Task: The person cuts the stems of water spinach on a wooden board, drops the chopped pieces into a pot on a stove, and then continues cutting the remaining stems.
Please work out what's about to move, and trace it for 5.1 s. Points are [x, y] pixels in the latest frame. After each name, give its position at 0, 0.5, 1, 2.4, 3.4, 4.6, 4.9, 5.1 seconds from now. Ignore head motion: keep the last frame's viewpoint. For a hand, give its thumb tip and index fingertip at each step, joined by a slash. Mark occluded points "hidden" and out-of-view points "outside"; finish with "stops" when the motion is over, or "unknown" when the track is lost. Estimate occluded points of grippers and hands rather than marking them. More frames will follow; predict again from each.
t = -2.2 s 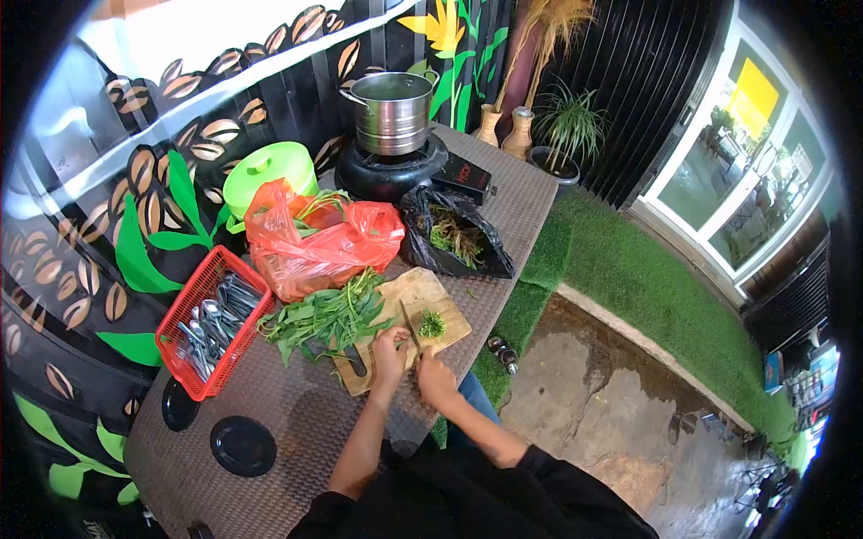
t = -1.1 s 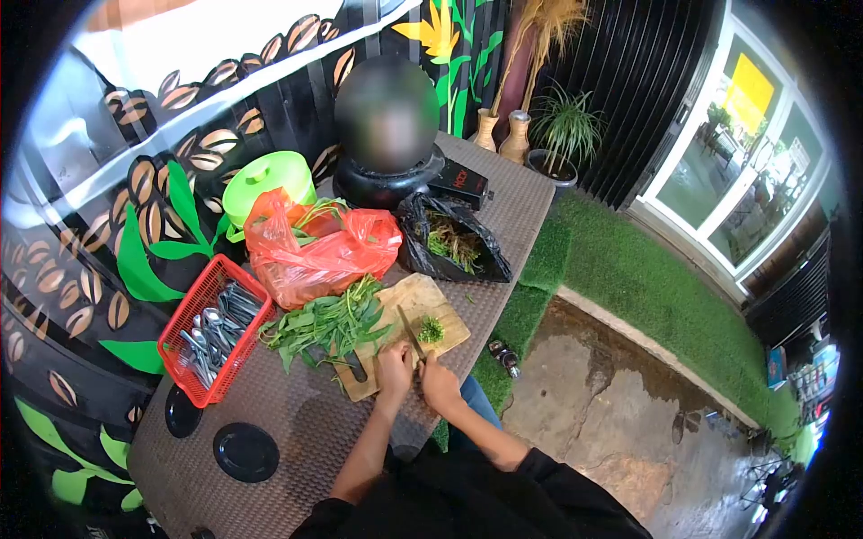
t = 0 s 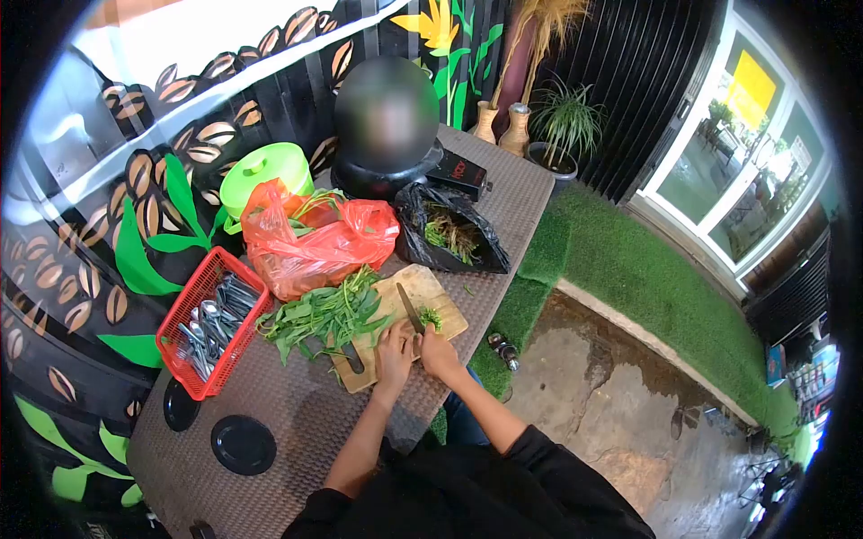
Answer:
left hand: [410, 334]/[407, 319] [409, 336]/[406, 324] [408, 335]/[408, 327] [362, 337]/[359, 334] [353, 340]/[352, 336] [364, 325]/[361, 320] [365, 312]/[361, 309] [378, 314]/[374, 312]
right hand: [419, 334]/[430, 333] [417, 348]/[428, 345] [416, 342]/[428, 341] [422, 349]/[431, 349] stops

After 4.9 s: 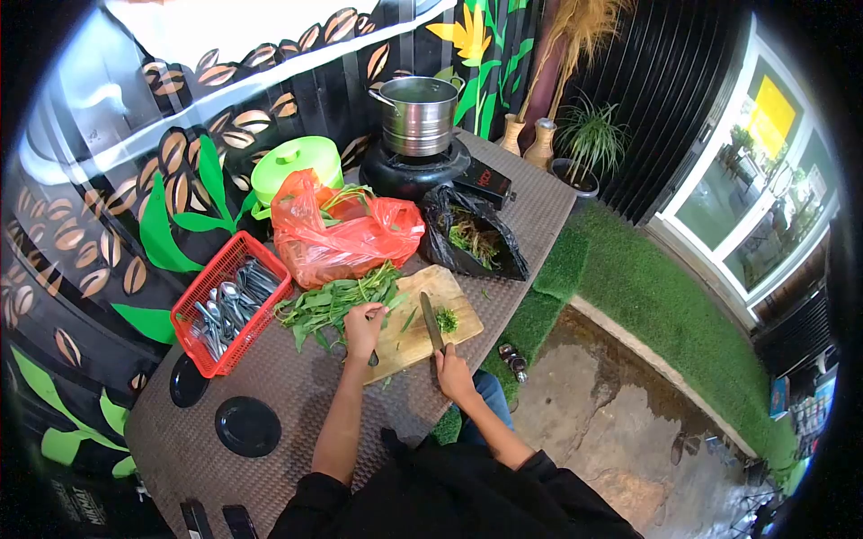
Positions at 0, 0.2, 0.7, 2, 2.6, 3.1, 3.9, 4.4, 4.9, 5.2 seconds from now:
water spinach sprig: [392, 303] [406, 304] [404, 317] [403, 317] [402, 322] [402, 316] [409, 323] [415, 328] [417, 336] [420, 338]
left hand: [385, 305]/[382, 302] [398, 308]/[394, 306] [398, 323]/[395, 317] [401, 333]/[396, 321] [385, 316]/[389, 314] [394, 332]/[399, 330] [412, 328]/[413, 321] [425, 331]/[426, 323] stops

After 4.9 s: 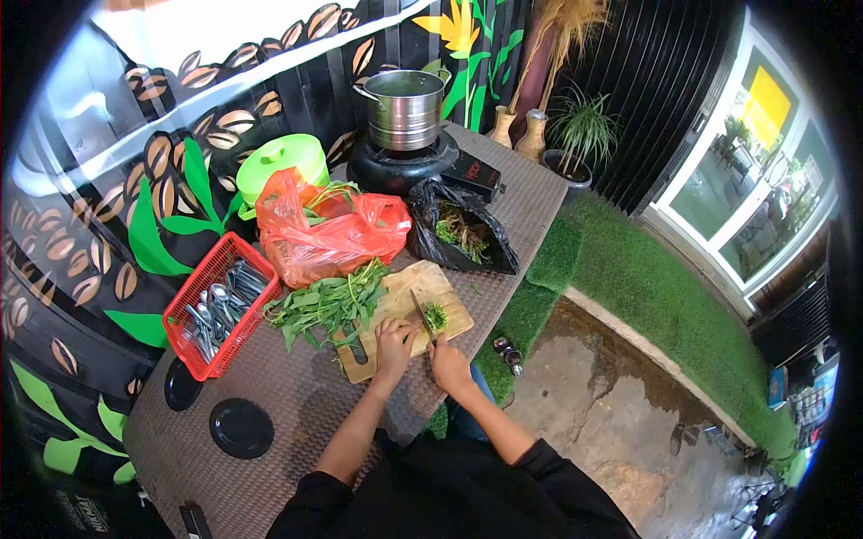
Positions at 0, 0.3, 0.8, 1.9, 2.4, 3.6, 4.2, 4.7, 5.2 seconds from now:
left hand: [417, 327]/[415, 323] [418, 328]/[416, 322] [418, 328]/[415, 323] [408, 327]/[401, 312] [410, 328]/[402, 319] [406, 331]/[406, 328] [411, 330]/[412, 325] stops
right hand: [432, 343]/[443, 341] [437, 336]/[448, 333] [432, 337]/[441, 337] [424, 337]/[434, 334] [418, 345]/[431, 343] [413, 342]/[424, 341] [430, 333]/[442, 331] [428, 335]/[435, 333] [425, 349]/[432, 343]

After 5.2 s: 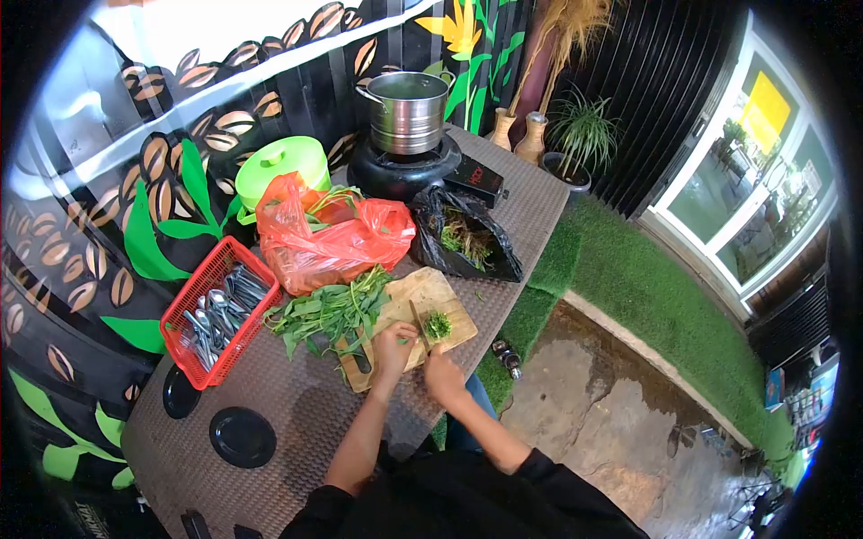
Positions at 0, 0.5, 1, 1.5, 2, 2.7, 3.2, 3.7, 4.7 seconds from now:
kitchen knife: [421, 329] [415, 327] [414, 317] [414, 328] [411, 332] [410, 332] [406, 324] stops
left hand: [417, 336]/[415, 329] [414, 338]/[413, 334] [414, 341]/[413, 337] [411, 341]/[406, 332] [407, 341]/[406, 333] [407, 342]/[405, 338] [403, 344]/[403, 336] [402, 343]/[395, 331] [400, 342]/[392, 332]
right hand: [430, 358]/[437, 352] [423, 358]/[433, 355] [419, 338]/[430, 337] [420, 351]/[430, 350] [420, 358]/[429, 357] [419, 357]/[429, 357] [417, 350]/[426, 349] [414, 352]/[425, 351] [411, 355]/[423, 355]

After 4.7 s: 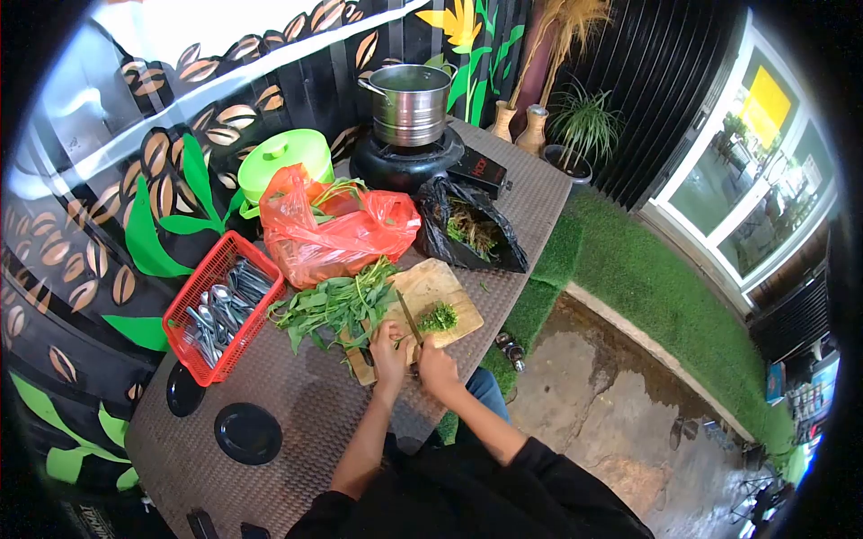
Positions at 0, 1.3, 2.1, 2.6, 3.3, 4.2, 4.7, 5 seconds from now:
kitchen knife: [410, 319] [422, 313] [421, 317] [418, 312] [418, 312] [454, 305] [449, 311] [442, 314]
left hand: [406, 334]/[399, 324] [420, 327]/[417, 322] [417, 330]/[416, 326] [417, 329]/[414, 319] [416, 329]/[412, 324] [422, 322]/[415, 305] [441, 329]/[440, 299] [439, 321]/[435, 300]
right hand: [418, 346]/[430, 347] [428, 341]/[441, 340] [425, 343]/[437, 341] [425, 338]/[436, 336] [426, 336]/[437, 339] [466, 325]/[475, 327] [460, 333]/[466, 338] [454, 333]/[457, 339]

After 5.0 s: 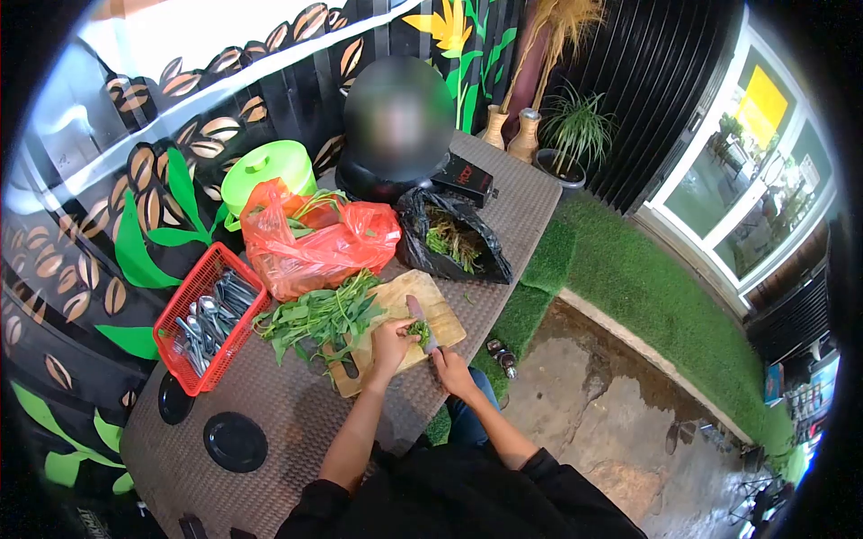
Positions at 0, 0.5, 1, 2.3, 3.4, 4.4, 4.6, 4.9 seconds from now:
kitchen knife: [422, 327] [422, 301] [422, 200] [410, 67] [414, 65] [417, 271] [423, 315] [414, 332]
pile of chopped green stems: [419, 331] [419, 306] [416, 202] [410, 95] [410, 95] hidden hidden hidden
left hand: [419, 335]/[415, 314] [419, 309]/[412, 287] [416, 207]/[410, 185] [406, 75]/[405, 70] [403, 76]/[403, 65] [381, 289]/[384, 288] [377, 326]/[380, 325] [362, 313]/[368, 311]
right hand: [434, 346]/[438, 352] [437, 321]/[440, 335] [440, 213]/[447, 241] [420, 72]/[425, 85] [425, 73]/[431, 79] [442, 293]/[446, 293] [443, 339]/[450, 341] [435, 356]/[441, 354]

